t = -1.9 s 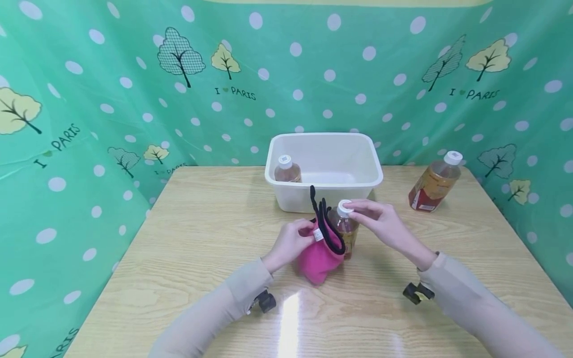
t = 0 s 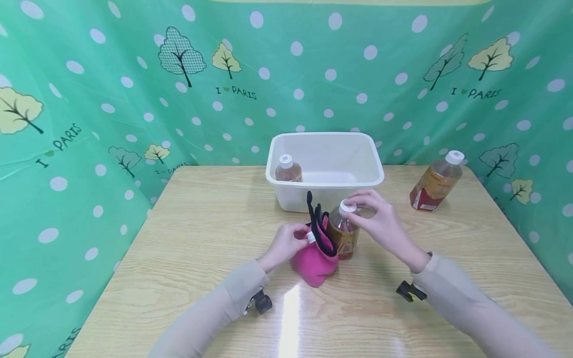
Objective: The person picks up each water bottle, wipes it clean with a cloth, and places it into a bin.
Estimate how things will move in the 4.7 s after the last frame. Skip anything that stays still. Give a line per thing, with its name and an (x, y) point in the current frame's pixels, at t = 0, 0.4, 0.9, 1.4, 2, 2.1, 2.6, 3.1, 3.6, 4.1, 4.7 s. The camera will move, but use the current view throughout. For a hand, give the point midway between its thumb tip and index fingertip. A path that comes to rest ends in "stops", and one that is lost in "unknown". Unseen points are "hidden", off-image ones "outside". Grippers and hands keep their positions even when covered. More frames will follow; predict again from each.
left hand: (309, 238) (305, 238) (303, 238) (303, 238) (305, 233) (306, 232) (314, 228) (317, 232) (317, 241) (318, 232) (319, 231)

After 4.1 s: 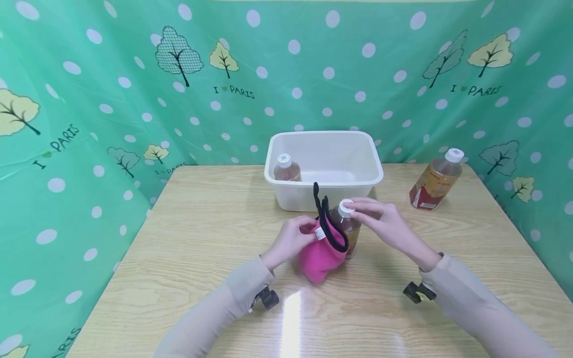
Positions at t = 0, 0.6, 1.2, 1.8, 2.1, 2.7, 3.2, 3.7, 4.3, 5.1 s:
pink cloth with black trim: (322, 252) (323, 250) (319, 259) (320, 256) (322, 252) (321, 254) (318, 259) (316, 259) (312, 258) (310, 255)
left hand: (316, 232) (317, 231) (317, 242) (315, 237) (315, 232) (316, 235) (316, 242) (310, 241) (305, 240) (301, 236)

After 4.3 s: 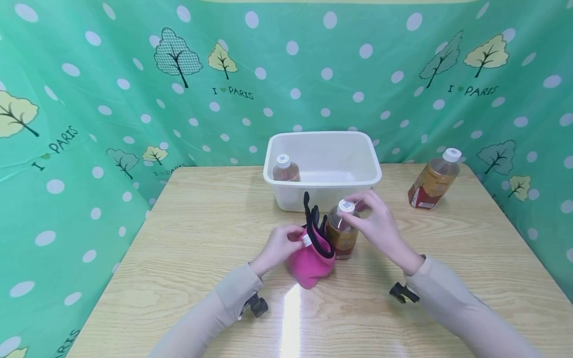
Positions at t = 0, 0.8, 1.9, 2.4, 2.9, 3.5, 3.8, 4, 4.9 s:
pink cloth with black trim: (312, 258) (310, 255) (319, 246) (321, 247) (319, 255) (316, 261) (317, 258) (320, 253) (318, 260)
left hand: (305, 240) (300, 236) (311, 227) (316, 227) (314, 235) (315, 243) (314, 237) (314, 231) (315, 239)

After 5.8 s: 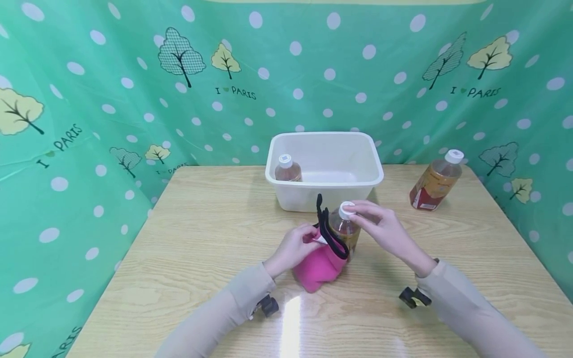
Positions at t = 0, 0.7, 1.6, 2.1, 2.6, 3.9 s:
pink cloth with black trim: (321, 261) (322, 255) (317, 265) (315, 266) (309, 267) (305, 271)
tea bottle with white cap: (346, 233) (350, 233) (344, 234) (345, 232) (348, 213) (335, 138)
left hand: (320, 242) (319, 232) (317, 247) (312, 247) (303, 249) (299, 251)
right hand: (346, 215) (347, 215) (345, 215) (348, 213) (358, 190) (340, 99)

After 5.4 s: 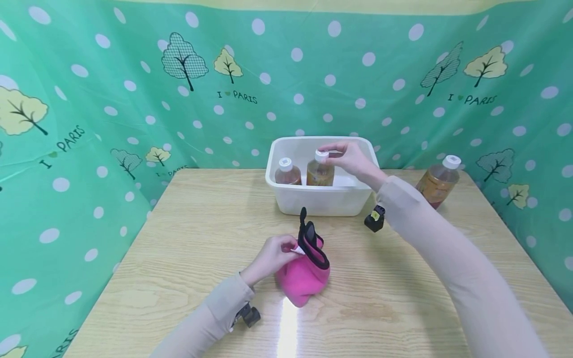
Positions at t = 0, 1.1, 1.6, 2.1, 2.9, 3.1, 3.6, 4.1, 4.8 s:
right hand: (317, 154) (313, 165) (315, 163) (322, 157) (372, 140) (390, 139) (426, 141) (442, 151) (446, 159)

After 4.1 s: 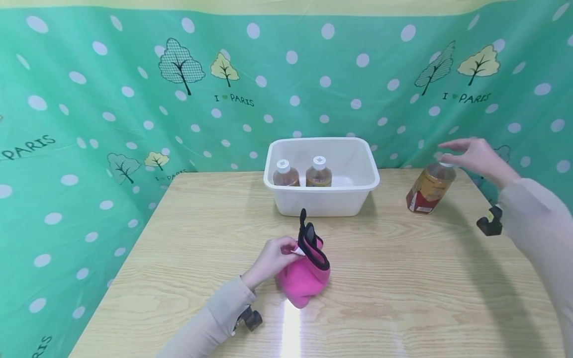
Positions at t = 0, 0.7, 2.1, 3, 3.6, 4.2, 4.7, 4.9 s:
pink cloth with black trim: (304, 274) (304, 274) (303, 273) (304, 273) (304, 273) (304, 273) (305, 266) (306, 262)
tea bottle with white cap: (431, 186) (430, 185) (398, 201) (355, 227) (339, 235) stops
left hand: (298, 256) (298, 255) (298, 254) (298, 254) (297, 254) (297, 253) (297, 247) (297, 243)
right hand: (437, 149) (441, 157) (405, 177) (360, 205) (342, 217) (338, 220) stops

